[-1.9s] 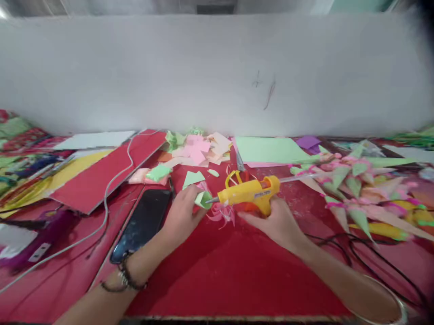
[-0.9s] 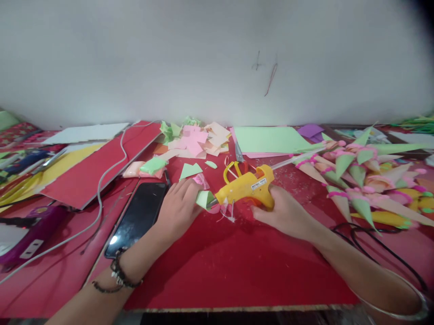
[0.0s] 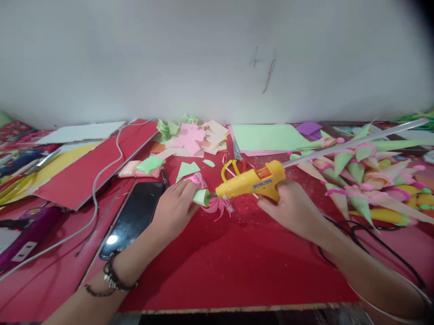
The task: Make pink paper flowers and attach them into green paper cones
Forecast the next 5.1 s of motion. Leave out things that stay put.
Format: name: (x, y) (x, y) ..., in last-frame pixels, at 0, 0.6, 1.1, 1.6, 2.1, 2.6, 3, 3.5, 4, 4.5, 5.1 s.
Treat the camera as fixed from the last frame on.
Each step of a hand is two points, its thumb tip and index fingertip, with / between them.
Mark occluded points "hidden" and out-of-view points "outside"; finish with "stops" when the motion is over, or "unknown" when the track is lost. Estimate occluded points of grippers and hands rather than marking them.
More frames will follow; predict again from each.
right hand: (261, 196)/(265, 200) (255, 197)/(254, 186) (261, 196)/(259, 189) (262, 196)/(259, 189) (260, 196)/(257, 191) (247, 198)/(252, 190) (246, 201)/(253, 203) (253, 207)/(259, 210) (256, 205)/(263, 208) (259, 202)/(265, 206) (257, 191)/(260, 188)

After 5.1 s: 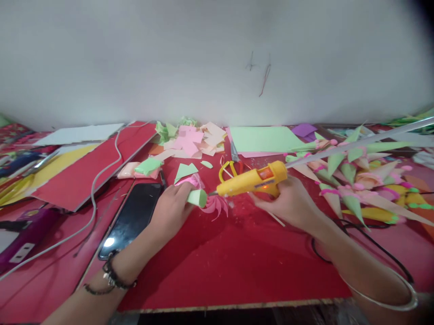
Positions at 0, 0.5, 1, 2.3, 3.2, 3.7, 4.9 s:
yellow hot glue gun: (258, 180) (298, 151) hidden (293, 162) stops
green paper cone: (196, 198) (195, 192) (192, 187) (195, 187) (195, 189) (203, 204) (186, 205)
pink paper flower: (217, 206) (217, 206) (217, 206) (217, 208) (222, 209) (226, 208) (213, 244)
left hand: (189, 198)/(193, 196) (191, 196)/(193, 192) (189, 194)/(189, 189) (191, 197)/(189, 189) (194, 197)/(191, 191) (200, 210)/(203, 204) (217, 226)/(230, 242)
right hand: (253, 192)/(256, 188) (290, 163)/(294, 165) unknown

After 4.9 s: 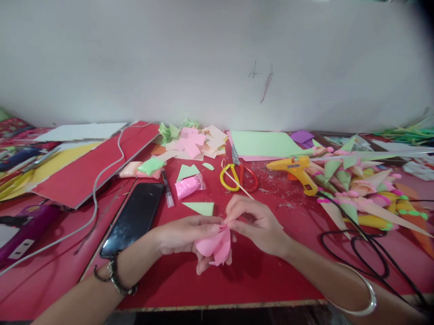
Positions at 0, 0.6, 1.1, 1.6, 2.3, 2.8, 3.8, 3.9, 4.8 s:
pink paper flower: (216, 244) (209, 217) (213, 221) (212, 223) (215, 230) (215, 234) (223, 215) (222, 215) (228, 217)
left hand: (221, 226)/(233, 242) (227, 232)/(222, 217) (227, 234)/(223, 213) (224, 234)/(223, 220) (218, 242)/(230, 221) (225, 245)/(229, 224) (216, 207)/(218, 204) (215, 208)/(216, 201) (225, 213)/(229, 222)
right hand: (229, 223)/(228, 228) (228, 225)/(221, 206) (221, 234)/(215, 207) (221, 241)/(209, 210) (225, 243)/(204, 217) (220, 243)/(208, 232) (220, 233)/(214, 207) (218, 235)/(214, 204) (222, 227)/(218, 214)

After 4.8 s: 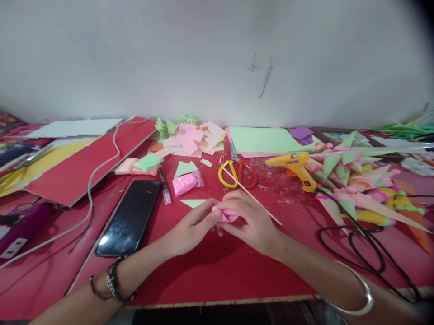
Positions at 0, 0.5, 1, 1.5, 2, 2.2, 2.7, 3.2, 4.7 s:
green paper cone: (195, 202) (195, 202) (195, 202) (195, 202) (195, 202) (195, 202) (195, 202) (195, 202) (214, 209)
pink paper flower: (226, 214) (227, 216) (225, 214) (226, 215) (226, 217) (228, 217) (228, 212) (230, 209) (232, 202)
left hand: (223, 210)/(227, 219) (224, 214)/(228, 214) (226, 216)/(222, 214) (227, 218)/(221, 216) (226, 219)/(222, 215) (225, 217)/(223, 217) (222, 213)/(223, 210) (221, 210)/(220, 207) (215, 215)/(215, 214)
right hand: (220, 224)/(215, 211) (218, 224)/(215, 213) (220, 227)/(213, 209) (221, 227)/(212, 209) (223, 228)/(215, 219) (224, 227)/(217, 215) (227, 220)/(219, 207) (228, 214)/(221, 208) (228, 204)/(228, 195)

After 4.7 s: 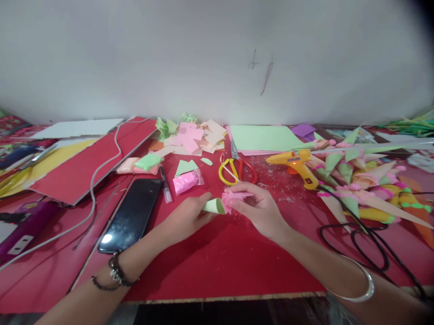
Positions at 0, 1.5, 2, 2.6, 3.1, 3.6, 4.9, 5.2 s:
pink paper flower: (232, 200) (227, 204) (228, 204) (229, 205) (229, 208) (228, 210) (226, 207) (223, 201)
right hand: (228, 202)/(227, 193) (225, 205)/(225, 204) (226, 205)/(225, 206) (225, 209)/(224, 211) (225, 213)/(221, 211) (224, 215)/(219, 212) (226, 216)/(219, 194) (232, 202)/(229, 196)

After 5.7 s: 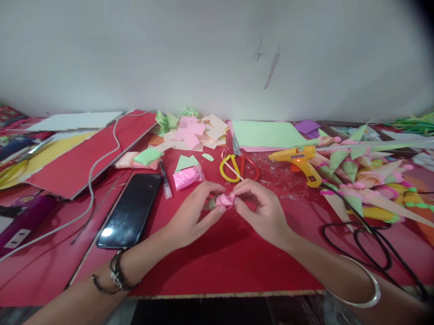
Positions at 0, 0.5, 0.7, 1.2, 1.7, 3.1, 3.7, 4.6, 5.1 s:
left hand: (223, 207)/(225, 195) (222, 207)/(224, 201) (223, 206)/(224, 203) (228, 211)/(226, 203) (227, 210)/(224, 208) (225, 207)/(226, 208) (230, 224)/(221, 219) (225, 216)/(222, 203) (219, 216)/(220, 208)
right hand: (235, 200)/(234, 200) (237, 201)/(233, 205) (236, 204)/(232, 208) (234, 206)/(234, 210) (232, 210)/(233, 216) (234, 206)/(228, 208) (238, 198)/(235, 200) (237, 198)/(234, 196) (231, 211)/(227, 204)

